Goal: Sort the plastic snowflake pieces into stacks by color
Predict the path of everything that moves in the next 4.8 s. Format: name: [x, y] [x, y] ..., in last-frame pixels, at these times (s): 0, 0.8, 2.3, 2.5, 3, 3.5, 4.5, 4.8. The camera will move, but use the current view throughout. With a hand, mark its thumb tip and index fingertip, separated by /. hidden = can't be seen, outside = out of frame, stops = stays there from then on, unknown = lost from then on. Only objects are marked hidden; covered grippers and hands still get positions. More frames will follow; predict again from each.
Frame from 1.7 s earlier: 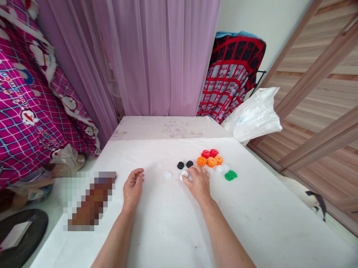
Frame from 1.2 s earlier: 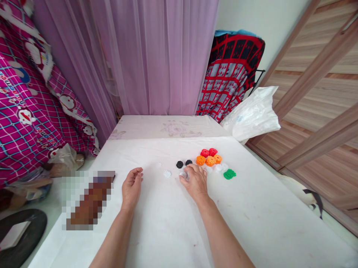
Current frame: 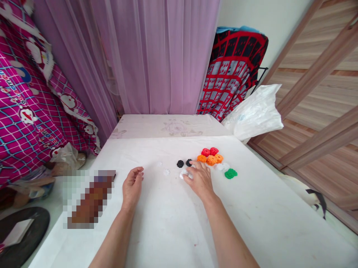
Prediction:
white snowflake piece: [166, 172] [165, 173] [165, 166] [158, 165] [168, 171] [184, 172] hidden hidden
left hand: [142, 172]/[142, 169] [142, 172]/[142, 169] [141, 172]/[141, 169] [141, 172]/[141, 169] [141, 172]/[141, 169] [142, 172]/[142, 169] [145, 176]/[146, 172] [151, 182]/[154, 177]
right hand: [185, 175]/[185, 174] [164, 175]/[167, 173] [168, 167]/[166, 166] [161, 166]/[159, 165] [169, 173]/[169, 164] [186, 175]/[186, 169] [197, 192]/[192, 192] [196, 195]/[191, 195]

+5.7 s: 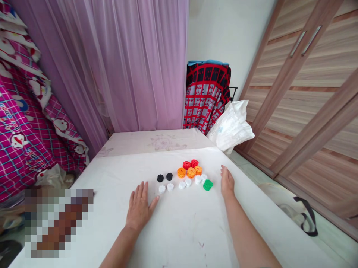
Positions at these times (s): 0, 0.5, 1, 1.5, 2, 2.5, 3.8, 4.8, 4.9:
pile of colorful snowflake pieces: [187, 176] [177, 179] [167, 184] [165, 181] [165, 187] [161, 191] [162, 189] [157, 190] [158, 191]
left hand: [155, 198]/[146, 184] [172, 192]/[165, 174] [157, 196]/[146, 181] [179, 210]/[174, 186] [160, 174]/[155, 167] [156, 179]/[158, 169] [147, 174]/[145, 166] [144, 223]/[142, 190] [149, 226]/[148, 192]
right hand: [226, 168]/[221, 166] [180, 162]/[178, 161] [151, 171]/[148, 167] [193, 175]/[195, 168] [171, 165]/[171, 162] [163, 177]/[159, 176] [188, 182]/[191, 174] [180, 209]/[182, 189] [178, 200]/[178, 184]

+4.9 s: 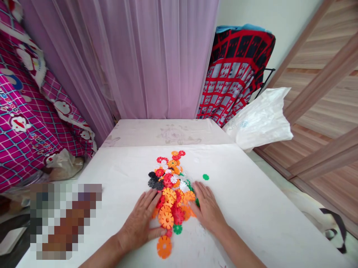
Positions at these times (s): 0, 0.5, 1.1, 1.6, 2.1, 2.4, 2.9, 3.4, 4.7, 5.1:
pile of colorful snowflake pieces: [171, 194] [165, 186] [170, 186] [168, 192] [169, 185] [173, 178] [169, 180] [160, 175] [160, 178] [160, 178]
left hand: [161, 231]/[159, 195] [186, 206]/[190, 189] [165, 182]/[163, 169] [170, 229]/[160, 191] [152, 177]/[142, 163] [155, 179]/[152, 168] [159, 219]/[158, 195] [161, 196]/[155, 185] [147, 207]/[150, 195] [149, 208]/[154, 196]
right hand: [191, 203]/[192, 185] [171, 171]/[164, 166] [180, 186]/[179, 173] [159, 164]/[160, 160] [173, 241]/[167, 214] [159, 210]/[157, 188] [191, 185]/[195, 174] [180, 181]/[176, 174] [178, 203]/[180, 190] [175, 199]/[177, 193]

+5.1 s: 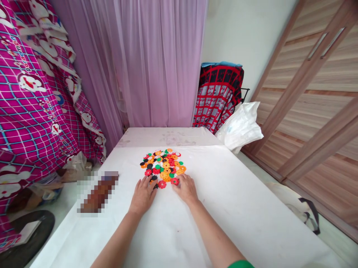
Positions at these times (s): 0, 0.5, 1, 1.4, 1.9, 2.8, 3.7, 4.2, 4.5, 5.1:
red snowflake piece: [175, 181] [174, 189] [178, 185] [187, 183] [188, 180] [184, 182] stops
left hand: [155, 189]/[158, 182] [150, 177]/[153, 175] [144, 166]/[145, 165] [144, 166]/[146, 165] [145, 167]/[146, 166] [147, 169]/[148, 169] [141, 170]/[140, 170] [142, 170]/[143, 169] [144, 169]/[145, 169] [145, 169]/[146, 168]
right hand: [175, 184]/[176, 180] [173, 191]/[174, 183] [178, 188]/[177, 186] [189, 187]/[186, 186] [189, 184]/[187, 183] [186, 187]/[183, 186] [185, 187]/[183, 187] [187, 186]/[184, 184] [188, 185]/[185, 183] [189, 181]/[187, 179]

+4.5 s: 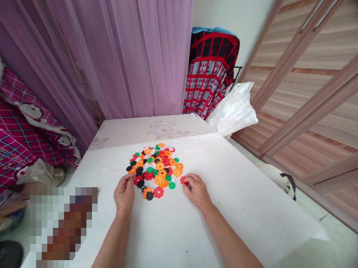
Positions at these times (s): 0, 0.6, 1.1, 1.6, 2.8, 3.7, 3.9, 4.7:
red snowflake piece: [184, 180] [184, 182] [184, 183] [184, 183] [196, 156] stops
orange snowflake piece: [178, 171] [178, 171] [177, 172] [187, 166] stops
orange snowflake piece: hidden hidden hidden hidden [178, 172] [178, 172] [177, 173] [189, 162]
right hand: [186, 185]/[183, 184] [187, 180]/[185, 179] [177, 175]/[173, 170] [187, 169]/[185, 164] [196, 157]/[193, 157] [188, 166]/[186, 165] [176, 176]/[175, 170] [186, 168]/[188, 158]

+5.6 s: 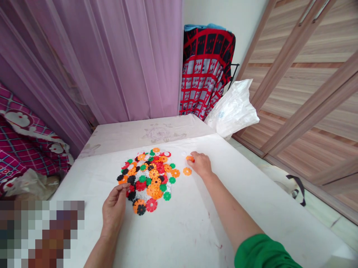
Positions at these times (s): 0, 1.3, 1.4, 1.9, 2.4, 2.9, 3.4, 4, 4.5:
orange snowflake piece: [190, 158] [193, 171] [192, 172] [193, 171] [191, 171] [192, 170] hidden hidden [191, 171]
orange snowflake piece: [176, 173] [176, 173] [176, 173] [176, 173] [176, 173] [176, 173] [176, 173] [178, 175] [197, 168]
right hand: [190, 161]/[190, 157] [193, 174]/[190, 171] [194, 174]/[190, 171] [194, 174]/[191, 172] [196, 168]/[192, 168] [192, 173]/[191, 169] [181, 177]/[179, 172] [179, 178]/[178, 174] [196, 170]/[198, 163]

